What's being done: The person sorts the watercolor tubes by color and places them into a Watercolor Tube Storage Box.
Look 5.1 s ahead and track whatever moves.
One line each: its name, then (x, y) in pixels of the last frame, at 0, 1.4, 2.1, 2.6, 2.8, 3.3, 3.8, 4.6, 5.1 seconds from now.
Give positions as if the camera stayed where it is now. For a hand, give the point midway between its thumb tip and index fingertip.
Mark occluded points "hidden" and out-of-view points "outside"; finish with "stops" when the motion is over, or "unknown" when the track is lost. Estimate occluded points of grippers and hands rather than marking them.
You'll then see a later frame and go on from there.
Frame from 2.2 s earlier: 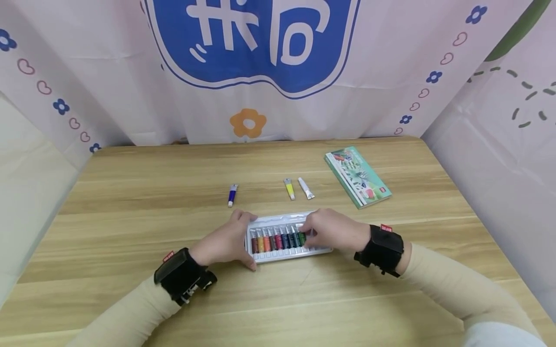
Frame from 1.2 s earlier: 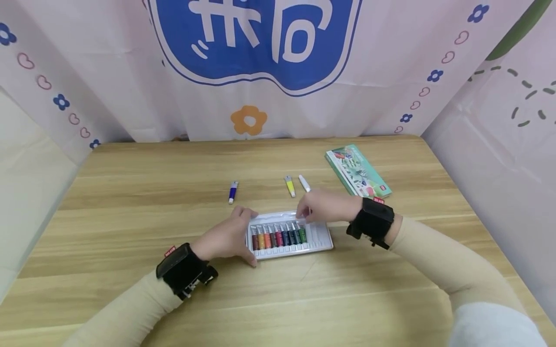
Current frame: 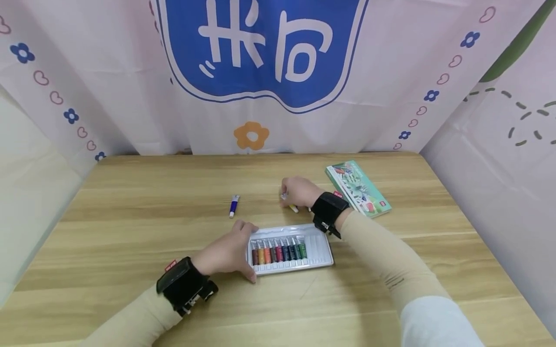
yellow paint tube: (290, 204) (309, 232) (310, 243) (310, 247) stops
right hand: (276, 201) (297, 224) (299, 236) (300, 243) (300, 247) (299, 248) (300, 244) (253, 211) (218, 203)

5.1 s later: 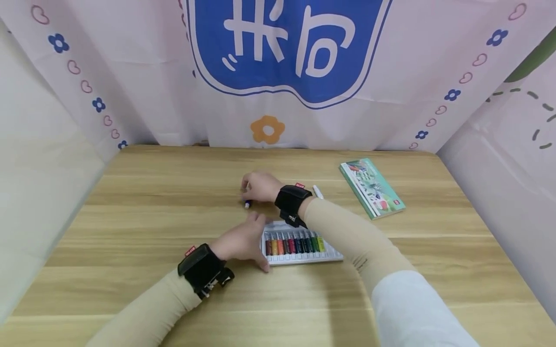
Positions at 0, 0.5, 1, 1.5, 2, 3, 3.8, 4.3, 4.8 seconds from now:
blue-violet paint tube: (248, 201) (249, 192) (280, 198) (325, 225) (328, 237) (328, 241) stops
right hand: (234, 195) (239, 194) (265, 194) (313, 218) (318, 232) (318, 242) (320, 240) (313, 214) (308, 194)

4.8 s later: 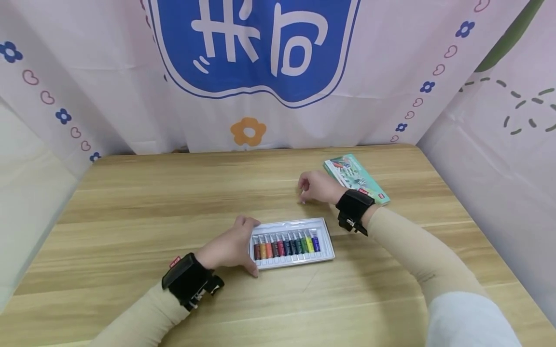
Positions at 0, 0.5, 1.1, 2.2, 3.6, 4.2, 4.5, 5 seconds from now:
white paint tube: (303, 193) (299, 196) (306, 195) (320, 212) (327, 239) stops
right hand: (292, 194) (290, 197) (295, 197) (306, 206) (313, 238) (314, 241) (313, 240) (312, 234)

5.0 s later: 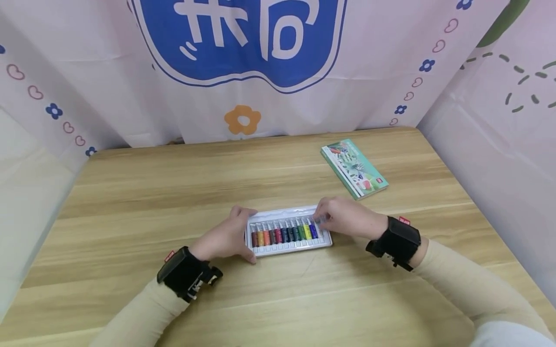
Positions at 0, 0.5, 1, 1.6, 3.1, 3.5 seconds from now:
yellow paint tube: (307, 231) (305, 231) (303, 234) (286, 238) (291, 245) (291, 245)
blue-violet paint tube: (314, 230) (312, 232) (309, 238) (288, 245) (293, 252) (293, 252)
white paint tube: (320, 230) (313, 232) (312, 239) (288, 250) (295, 259) (295, 259)
green illustrated watercolor box: (354, 169) (354, 169) (354, 169) (354, 169) (352, 168) (327, 166)
left hand: (249, 234) (246, 225) (247, 213) (253, 200) (255, 202) (266, 213)
right hand: (308, 223) (303, 211) (310, 216) (295, 217) (359, 174) (334, 174)

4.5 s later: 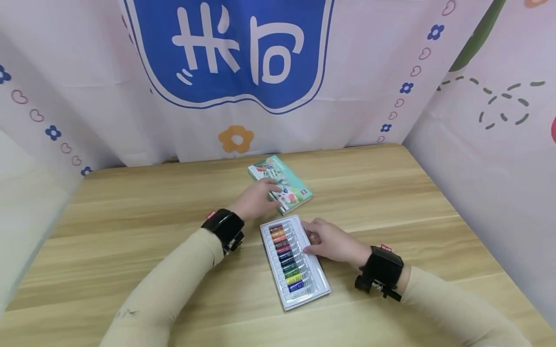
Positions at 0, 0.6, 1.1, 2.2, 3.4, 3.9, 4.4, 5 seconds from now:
yellow paint tube: (295, 279) (328, 270) (331, 270) (322, 265) (317, 255) (307, 242) (299, 232) (294, 232)
blue-violet paint tube: (297, 285) (331, 277) (334, 275) (326, 270) (322, 260) (311, 246) (302, 238) (298, 237)
white paint tube: (300, 293) (336, 283) (340, 282) (331, 276) (327, 265) (315, 252) (306, 243) (303, 241)
white plastic tray of paint tubes: (295, 261) (321, 255) (324, 254) (314, 251) (309, 241) (300, 229) (292, 221) (287, 220)
green illustrated watercolor box: (280, 184) (273, 190) (273, 197) (270, 197) stops
left hand: (275, 199) (273, 206) (257, 192) (245, 190) stops
right hand: (296, 234) (319, 230) (328, 240) (322, 241) (332, 248) (321, 236) (313, 228) (308, 228)

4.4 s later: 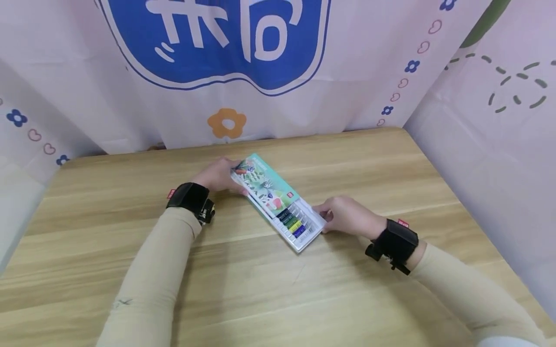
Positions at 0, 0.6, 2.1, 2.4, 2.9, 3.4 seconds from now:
left hand: (238, 176) (237, 177) (237, 178) (236, 178) (234, 179) (225, 192)
right hand: (311, 221) (306, 221) (284, 201) (280, 195) (293, 195) (284, 198)

